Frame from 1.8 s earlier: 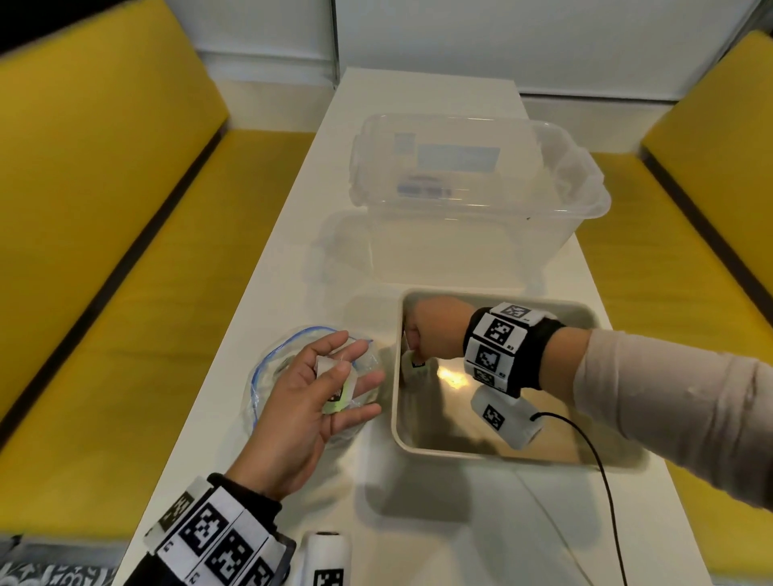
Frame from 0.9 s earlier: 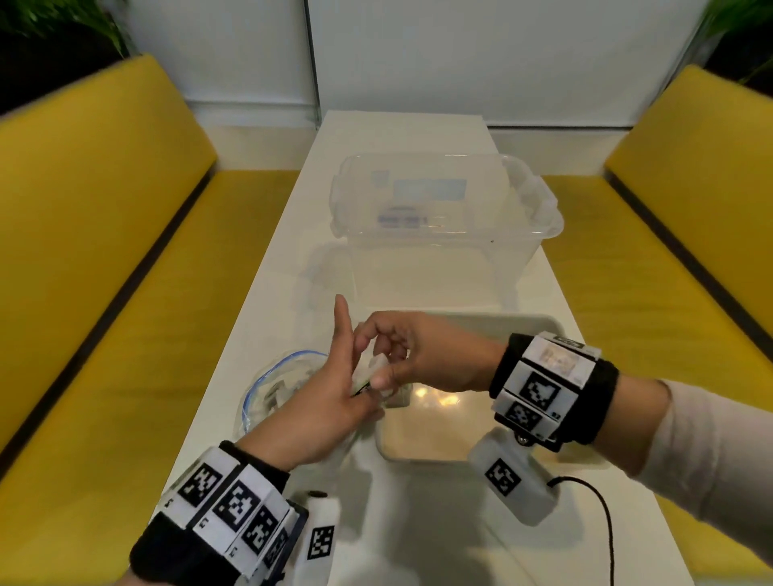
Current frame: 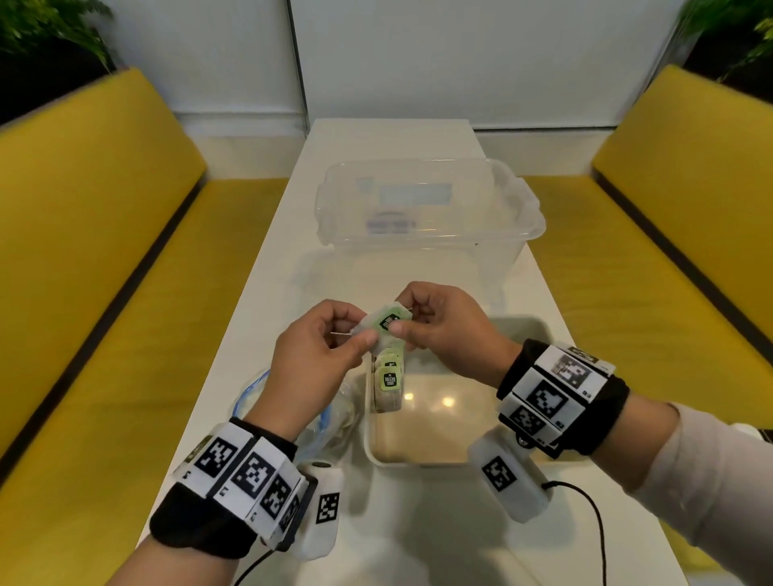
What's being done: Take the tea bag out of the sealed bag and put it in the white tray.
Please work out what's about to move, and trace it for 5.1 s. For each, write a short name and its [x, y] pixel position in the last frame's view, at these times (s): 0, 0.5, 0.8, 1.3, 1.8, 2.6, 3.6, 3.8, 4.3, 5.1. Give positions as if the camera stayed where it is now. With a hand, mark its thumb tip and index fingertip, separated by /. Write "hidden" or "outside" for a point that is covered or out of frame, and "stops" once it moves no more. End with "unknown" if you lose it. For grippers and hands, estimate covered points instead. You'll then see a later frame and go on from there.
clear zip bag with blue seal: [320, 417] [320, 417] [320, 417] [320, 417] [320, 417] [320, 417] [268, 421] [266, 425] [266, 435] [280, 420]
tea bag with green tag: [385, 323] [393, 339] [398, 378] [388, 363] hidden hidden hidden hidden hidden hidden
bunch of white tea bags: hidden hidden hidden hidden hidden hidden hidden hidden [275, 400] [267, 377]
left hand: [374, 335]/[367, 318] [379, 352]/[369, 345] [376, 402]/[367, 384] [378, 416]/[359, 417] [379, 419]/[363, 420] [381, 418]/[362, 421] [250, 422]/[268, 367] [252, 428]/[262, 372] [253, 427]/[260, 370] [209, 345]/[244, 368]
right hand: [386, 326]/[396, 323] [396, 342]/[407, 333] [402, 375]/[404, 362] [388, 376]/[397, 360] [403, 413]/[385, 419] [407, 410]/[384, 407] [273, 412]/[288, 391] [276, 408]/[285, 401] [288, 391]/[291, 390] [276, 354]/[281, 352]

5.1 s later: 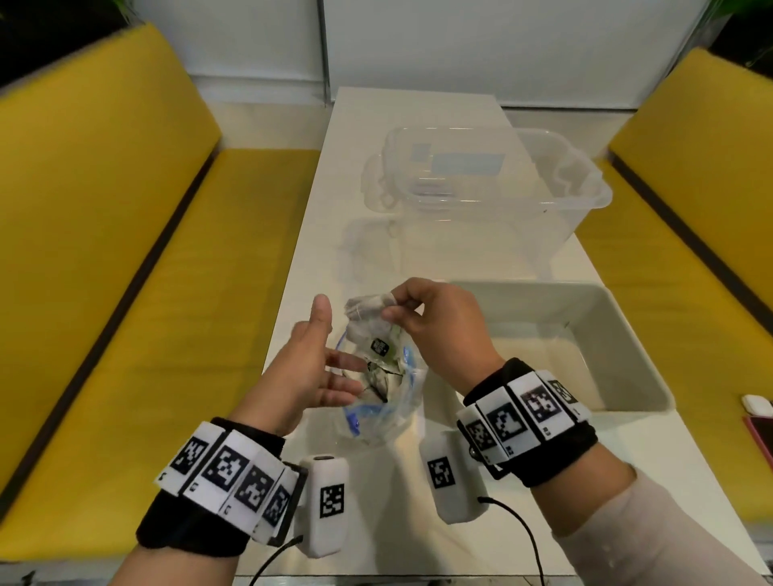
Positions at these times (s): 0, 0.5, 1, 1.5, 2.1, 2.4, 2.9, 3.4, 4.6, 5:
bunch of white tea bags: [373, 326] [392, 326] [452, 315] [492, 315] [465, 318] [456, 313] [447, 316] [450, 316] [467, 320] [458, 322]
tea bag with green tag: hidden hidden [483, 301] [578, 279] [541, 303] [502, 302] [496, 298] [494, 310] stops
left hand: [323, 293]/[341, 320] [396, 295]/[400, 274] [457, 285]/[459, 266] [496, 295]/[486, 270] [473, 298]/[458, 269] [459, 294]/[447, 268] [454, 295]/[430, 279] [456, 296]/[452, 281] [471, 281]/[477, 279] [459, 289]/[458, 279]
right hand: [383, 305]/[385, 304] [405, 332]/[408, 314] [474, 298]/[473, 286] [553, 282]/[571, 281] [529, 298]/[517, 284] [504, 290]/[502, 291] [495, 278]/[489, 276] [496, 303]/[475, 276] [495, 287]/[486, 285] [501, 276]/[494, 279]

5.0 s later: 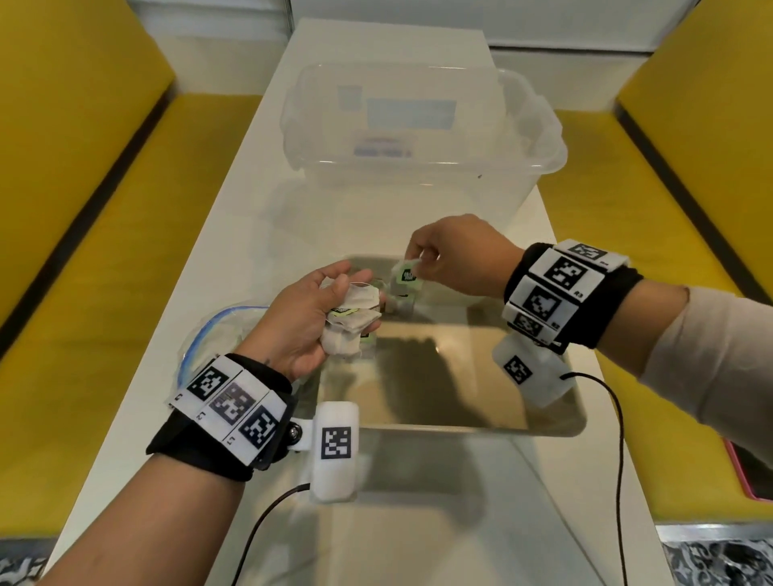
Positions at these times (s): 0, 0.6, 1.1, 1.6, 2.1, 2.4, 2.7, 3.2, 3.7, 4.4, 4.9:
bunch of white tea bags: [351, 317] [352, 317] [351, 317] [356, 314] [361, 316] [352, 325] [358, 324] [329, 333] [321, 339] [327, 313] [331, 320]
tea bag with green tag: [406, 275] [400, 303] [398, 297] [402, 296] [402, 296] [402, 296] [402, 296] [402, 296] hidden hidden hidden
tea bag with green tag: hidden hidden hidden [364, 291] [385, 257] [404, 261] [413, 259] [401, 280] [400, 303] hidden hidden
tea bag with green tag: hidden hidden hidden hidden hidden hidden hidden hidden hidden [356, 289] [385, 258]
left hand: [351, 276]/[359, 262] [350, 279]/[358, 264] [350, 280]/[358, 265] [347, 264]/[370, 261] [367, 277]/[402, 293] [367, 274]/[377, 281] [376, 274]/[384, 259] [370, 290]/[373, 290] [357, 301]/[365, 302] [348, 273]/[361, 276] [370, 254]/[379, 261]
right hand: [414, 260]/[407, 262] [408, 294]/[408, 294] [418, 281]/[423, 288] [387, 292]/[367, 280] [397, 233]/[391, 236] [415, 249]/[404, 244] [404, 247]/[395, 242] [407, 267]/[405, 268] [411, 284]/[408, 287] [363, 291]/[350, 272] [406, 260]/[402, 265]

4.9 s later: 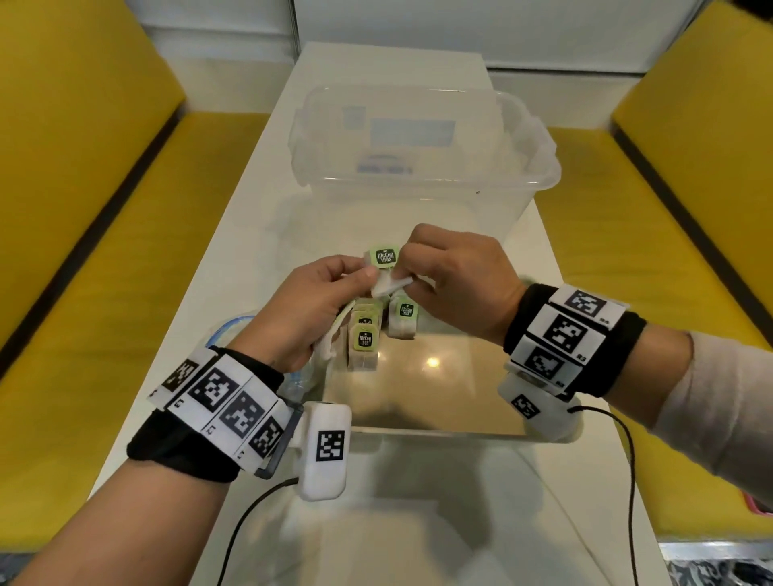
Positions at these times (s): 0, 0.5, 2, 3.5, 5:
clear zip bag with blue seal: [248, 350] [248, 350] [248, 350] [248, 350] [246, 409]
tea bag with green tag: [388, 269] [390, 261] [402, 320] hidden hidden
tea bag with green tag: hidden hidden [332, 305] [393, 287] hidden
left hand: [373, 266]/[382, 273] [391, 265]/[389, 232] [347, 251]/[345, 255] [375, 292]/[366, 249] [206, 399]/[232, 343]
right hand: [407, 272]/[404, 276] [387, 256]/[392, 248] [387, 293]/[398, 288] [402, 283]/[401, 269] [276, 332]/[268, 344]

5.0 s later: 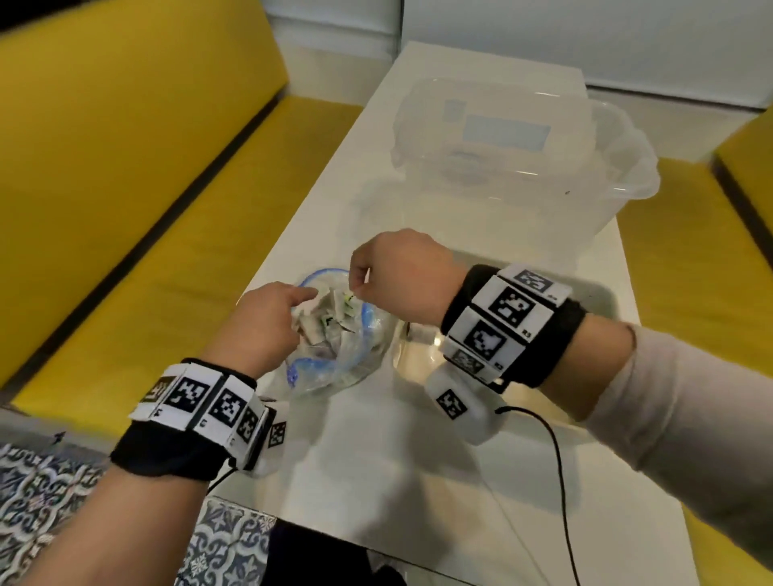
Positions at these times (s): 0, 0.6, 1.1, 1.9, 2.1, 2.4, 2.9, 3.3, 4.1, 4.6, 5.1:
clear zip bag with blue seal: [333, 336] [314, 361] [321, 347] [346, 335] stops
tea bag with green tag: hidden hidden hidden [344, 244] [384, 232] [447, 244] [477, 228] [473, 233] [458, 322] [457, 315] [458, 309]
left hand: [288, 330]/[316, 289] [281, 355]/[307, 298] [294, 335]/[306, 283] [331, 238]/[317, 208] [384, 208]/[399, 180] [459, 215]/[483, 194] [478, 216]/[477, 220] [484, 246]/[485, 216] [412, 331]/[438, 275] stops
right hand: [364, 280]/[354, 290] [297, 347]/[299, 339] [312, 330]/[317, 326] [360, 263]/[371, 270] [422, 245]/[402, 234] [452, 231]/[435, 215] [486, 220]/[499, 220] [479, 221]/[488, 216] [462, 304]/[463, 299] [467, 342]/[443, 353] [465, 335]/[445, 327]

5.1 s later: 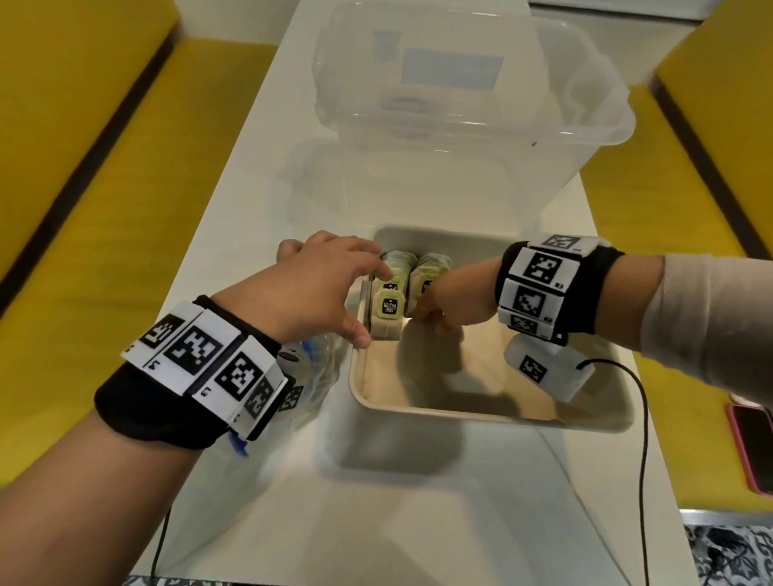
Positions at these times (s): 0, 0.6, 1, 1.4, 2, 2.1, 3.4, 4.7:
clear zip bag with blue seal: [302, 377] [302, 377] [302, 377] [302, 377] [302, 377] [251, 409] [221, 403] [243, 448]
small bunch of white tea bags: hidden hidden hidden hidden hidden hidden [218, 372] [257, 332]
left hand: [374, 344]/[399, 268] [374, 344]/[400, 269] [373, 344]/[399, 267] [373, 340]/[400, 267] [229, 326]/[251, 325] [245, 361]/[255, 335] [214, 410]/[202, 319] [266, 299]/[303, 267]
right hand: [434, 324]/[411, 314] [431, 342]/[381, 338] [425, 325]/[376, 325] [431, 342]/[382, 331] [310, 324]/[288, 323] [266, 380]/[247, 382] [257, 382]/[252, 372] [281, 305]/[299, 301]

